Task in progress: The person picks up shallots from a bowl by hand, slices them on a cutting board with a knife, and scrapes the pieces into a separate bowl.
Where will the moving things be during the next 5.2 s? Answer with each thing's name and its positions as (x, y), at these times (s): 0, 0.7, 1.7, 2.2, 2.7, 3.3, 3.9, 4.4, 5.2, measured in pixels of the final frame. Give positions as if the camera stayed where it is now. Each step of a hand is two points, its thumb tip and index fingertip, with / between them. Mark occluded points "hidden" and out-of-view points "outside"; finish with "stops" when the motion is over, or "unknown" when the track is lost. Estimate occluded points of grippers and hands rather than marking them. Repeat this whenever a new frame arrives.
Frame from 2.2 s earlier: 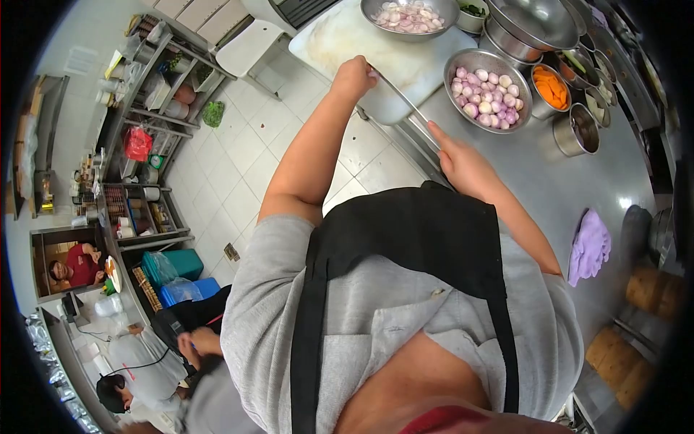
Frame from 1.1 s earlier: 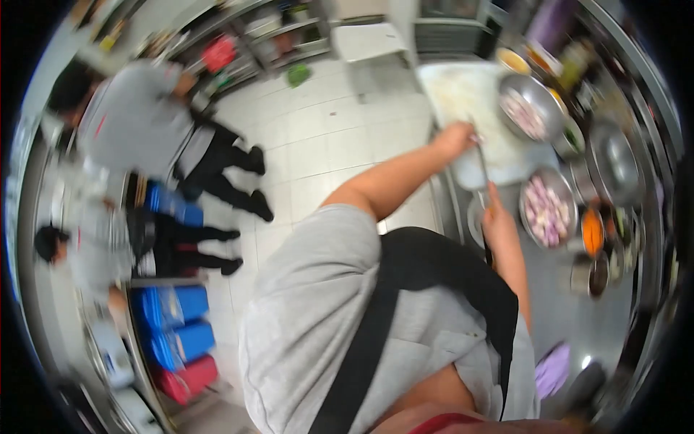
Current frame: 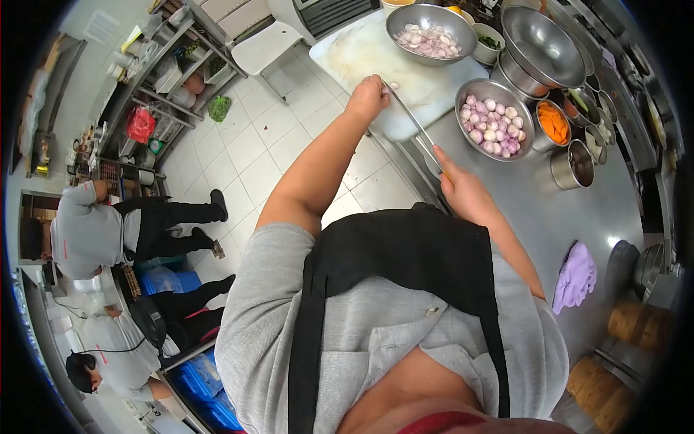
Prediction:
left hand: (386, 93)/(380, 88) (387, 88)/(379, 86) (386, 90)/(379, 85) (387, 89)/(380, 81) (387, 86)/(382, 89) (386, 85)/(383, 89) (387, 82)/(382, 81) stops
right hand: (444, 175)/(438, 143) (439, 164)/(431, 132) (432, 159)/(424, 127) (442, 159)/(438, 128) (439, 168)/(435, 139) stops

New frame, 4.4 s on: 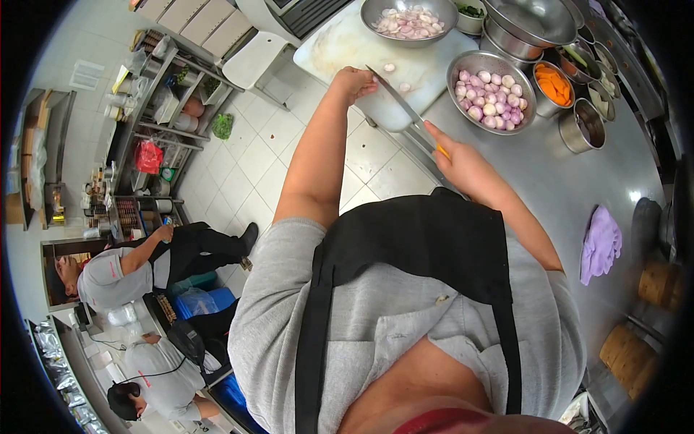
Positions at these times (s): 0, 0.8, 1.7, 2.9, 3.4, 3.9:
yellow-handled kitchen knife: (422, 124) (420, 124) (411, 114) (409, 115) (434, 121) (425, 127)
right hand: (440, 151)/(429, 120) (438, 153)/(428, 121) (422, 130)/(414, 102) (420, 131)/(410, 101) (442, 138)/(437, 108) (435, 135)/(428, 115)

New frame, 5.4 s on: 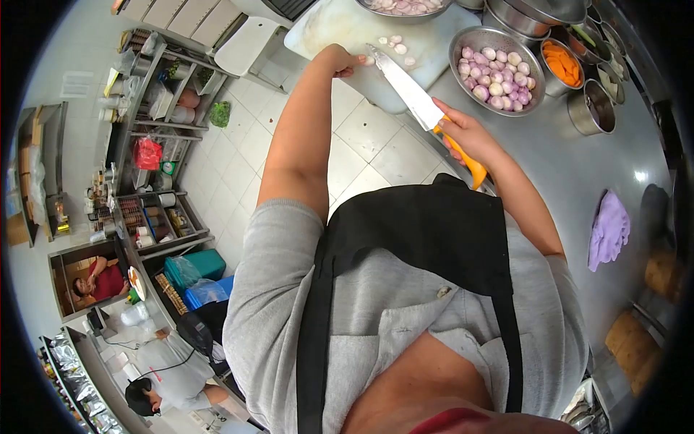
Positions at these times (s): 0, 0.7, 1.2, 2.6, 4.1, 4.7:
left hand: (368, 55)/(349, 65) (377, 62)/(363, 53) (365, 67)/(356, 59) (367, 68)/(353, 60) (359, 70)/(353, 60) (363, 63)/(352, 61)

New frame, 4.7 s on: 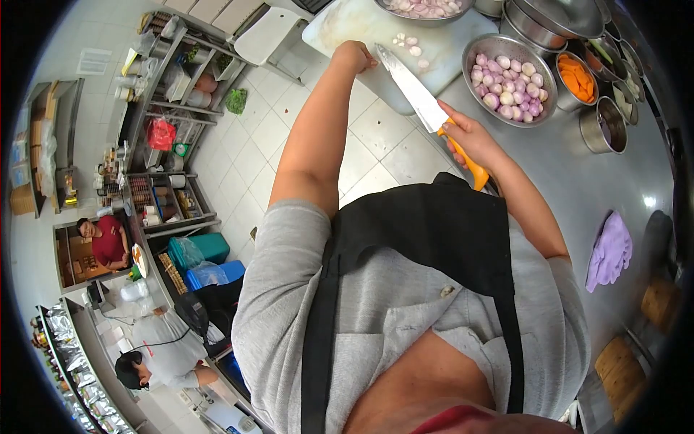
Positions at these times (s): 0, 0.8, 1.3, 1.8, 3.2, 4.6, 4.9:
yellow-handled kitchen knife: (433, 116) (425, 119) (455, 121) (443, 102) (393, 98) (516, 118) (534, 133)
peeled shallot: (372, 61) (372, 63) (379, 59) (392, 61) hidden hidden hidden
left hand: (378, 62)/(367, 59) (378, 63)/(359, 58) (379, 51)/(368, 50) (417, 89)/(434, 85) (375, 32)/(368, 24) outside outside
right hand: (445, 123)/(438, 103) (437, 124)/(429, 103) (465, 137)/(457, 110) (463, 133)/(450, 105) (410, 120)/(407, 92) (530, 171)/(537, 131) (541, 182)/(552, 144)

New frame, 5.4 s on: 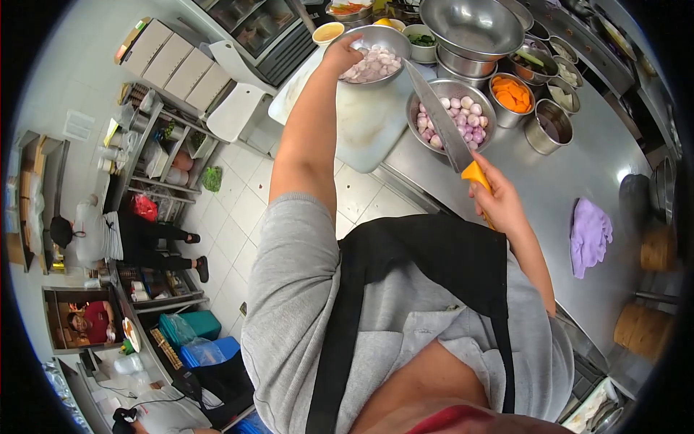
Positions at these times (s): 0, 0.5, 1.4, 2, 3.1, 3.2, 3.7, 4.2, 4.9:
yellow-handled kitchen knife: (457, 151) (425, 158) (399, 160) (388, 159) (393, 170) (393, 171) (392, 163) (412, 172) (346, 157)
small shallot piece: hidden hidden (350, 120) (352, 120) (344, 117) (343, 117) (338, 116) (328, 131) hidden
left hand: (365, 53)/(356, 39) (343, 91)/(338, 87) (354, 122)/(338, 119) (356, 120)/(337, 119) (349, 110)/(339, 104) (347, 109)/(337, 104) (338, 121)/(344, 110) (332, 114)/(333, 109) (327, 110)/(313, 103)
right hand: (474, 185)/(471, 151) (445, 183)/(439, 153) (417, 169)/(409, 154) (404, 169)/(396, 153) (415, 186)/(401, 163) (414, 184)/(400, 159) (408, 174)/(396, 153) (433, 190)/(422, 164) (361, 171)/(356, 152)

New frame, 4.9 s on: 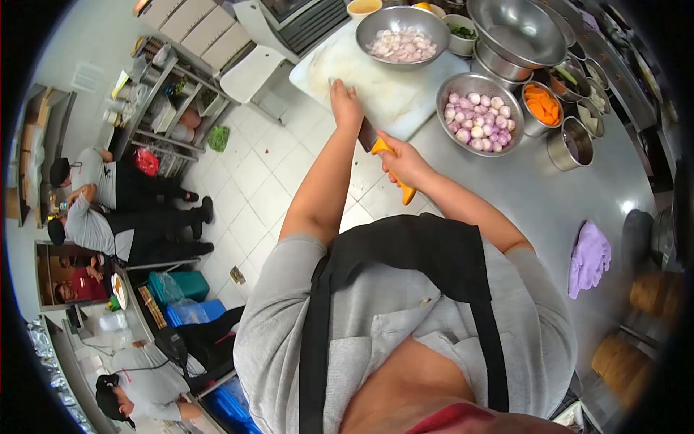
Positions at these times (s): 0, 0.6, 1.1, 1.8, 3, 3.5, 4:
yellow-handled kitchen knife: (368, 135) (502, 133) (562, 154) (502, 138) (395, 136) (397, 140) (398, 142)
peeled shallot: hidden hidden hidden (424, 58) (358, 99) stops
left hand: (354, 83)/(339, 74) outside (476, 83)/(476, 79) (425, 56)/(426, 50) (364, 105)/(354, 96) stops
right hand: (382, 151)/(378, 131) (520, 179)/(521, 142) (562, 199)/(575, 166) (509, 185)/(513, 152) (409, 156)/(397, 128) (414, 167)/(403, 136) (415, 167)/(403, 137)

